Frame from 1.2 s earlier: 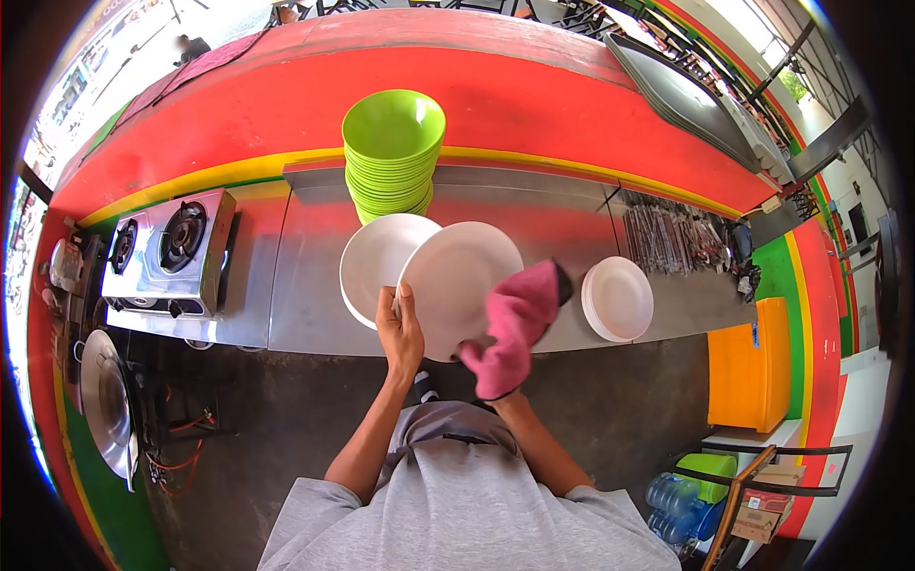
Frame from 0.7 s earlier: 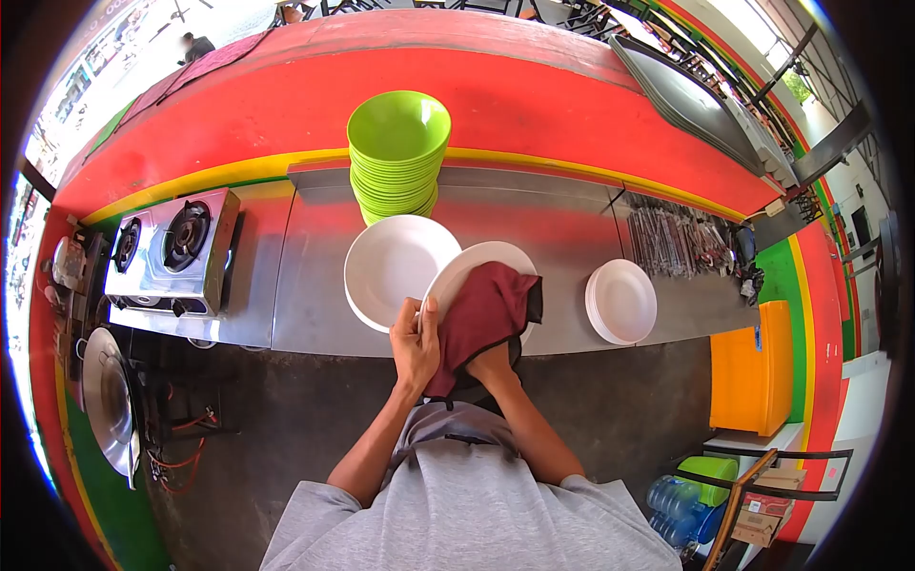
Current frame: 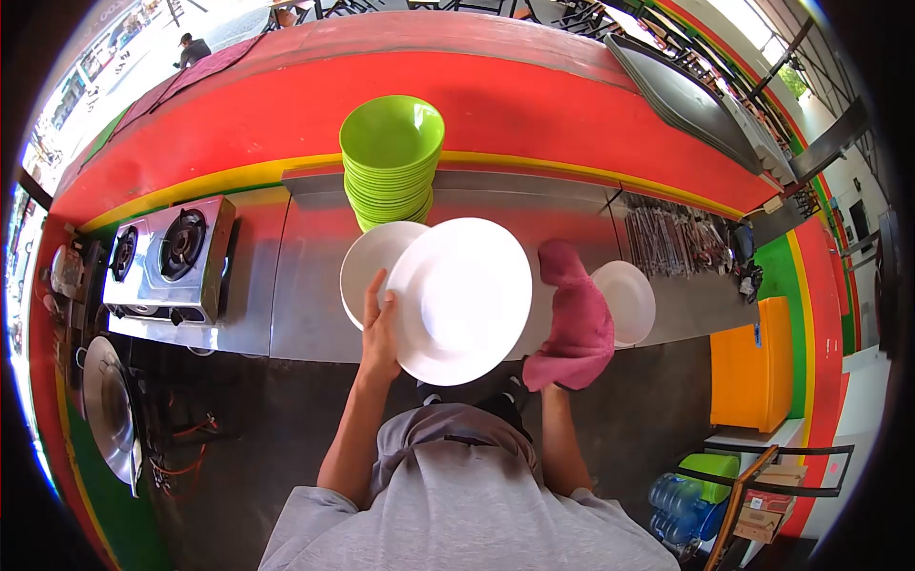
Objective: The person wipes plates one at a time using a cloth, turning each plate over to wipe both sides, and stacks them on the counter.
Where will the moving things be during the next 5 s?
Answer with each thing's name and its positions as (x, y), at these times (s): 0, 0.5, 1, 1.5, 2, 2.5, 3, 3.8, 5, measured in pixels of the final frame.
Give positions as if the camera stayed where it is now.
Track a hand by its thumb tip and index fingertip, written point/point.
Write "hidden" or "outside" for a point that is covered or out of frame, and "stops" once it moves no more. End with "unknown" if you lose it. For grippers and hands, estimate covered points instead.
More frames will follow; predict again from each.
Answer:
white plate: (457, 301) (512, 328) (467, 323) (468, 321) (458, 279) (477, 279) (472, 280) (469, 298) (446, 289)
maroon cloth: (575, 323) (555, 325) (503, 312) (504, 309) (486, 347) (463, 336) (458, 324) (473, 309) (482, 336)
left hand: (392, 290)/(399, 275) (425, 315)/(465, 305) (437, 307)/(444, 328) (415, 305)/(426, 335) (385, 282)/(412, 272) (409, 290)/(431, 286) (408, 292)/(439, 299) (416, 295)/(423, 334) (374, 290)/(410, 292)
right hand: (561, 311)/(562, 296) (565, 293)/(560, 281) (464, 327)/(489, 288) (479, 301)/(503, 263) (438, 337)/(487, 288) (416, 369)/(422, 330) (411, 358)/(423, 312) (431, 331)/(453, 286) (463, 311)/(478, 281)

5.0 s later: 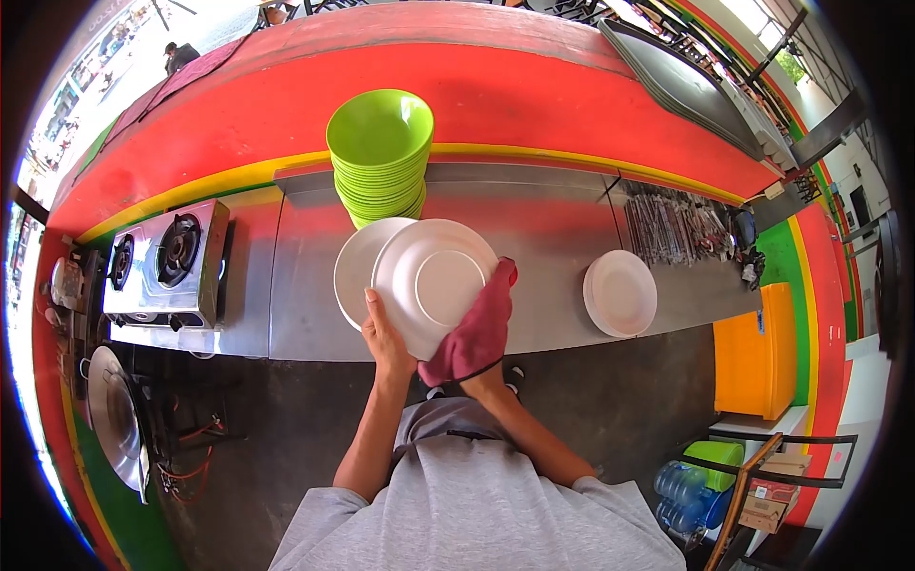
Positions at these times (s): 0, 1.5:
white plate: (439, 287) (466, 320)
maroon cloth: (478, 334) (461, 319)
left hand: (365, 291)/(403, 291) (411, 301)/(429, 336)
right hand: (458, 309)/(473, 277) (423, 349)/(430, 311)

